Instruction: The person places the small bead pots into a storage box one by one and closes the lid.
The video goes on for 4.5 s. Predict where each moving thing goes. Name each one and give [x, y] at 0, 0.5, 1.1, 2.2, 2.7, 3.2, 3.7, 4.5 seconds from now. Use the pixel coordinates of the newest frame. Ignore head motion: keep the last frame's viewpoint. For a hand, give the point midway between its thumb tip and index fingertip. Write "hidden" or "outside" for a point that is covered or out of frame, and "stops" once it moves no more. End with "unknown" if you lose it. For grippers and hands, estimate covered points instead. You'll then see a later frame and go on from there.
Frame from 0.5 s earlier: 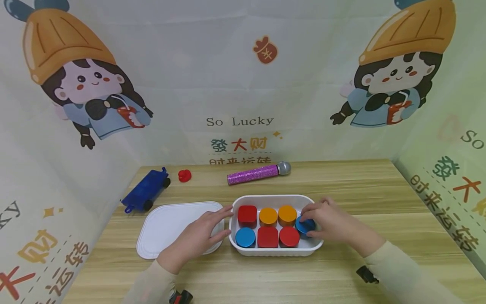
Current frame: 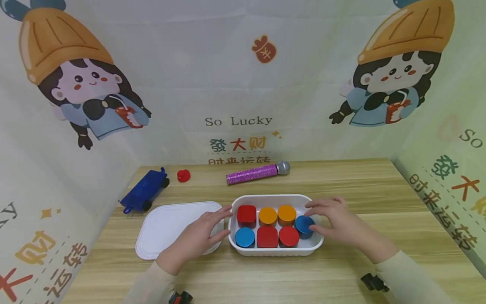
white storage box lid: [179, 229] [179, 229] [179, 229] [180, 229] [182, 225] [174, 213] [196, 199] [248, 213]

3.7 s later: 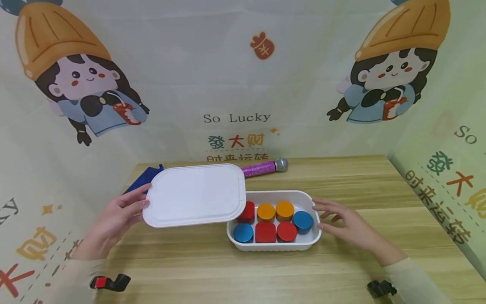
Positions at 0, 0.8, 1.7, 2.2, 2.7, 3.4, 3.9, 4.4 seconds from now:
white storage box lid: [194, 195] [246, 209] [257, 214] [260, 208] [261, 201] [274, 210] [276, 217] [275, 217]
left hand: [152, 190] [198, 197] [208, 200] [207, 196] [206, 198] [219, 198] [227, 206] [228, 205]
right hand: [303, 212] [302, 209] [297, 209] [302, 204] [305, 203] [308, 201] [307, 211] [304, 212]

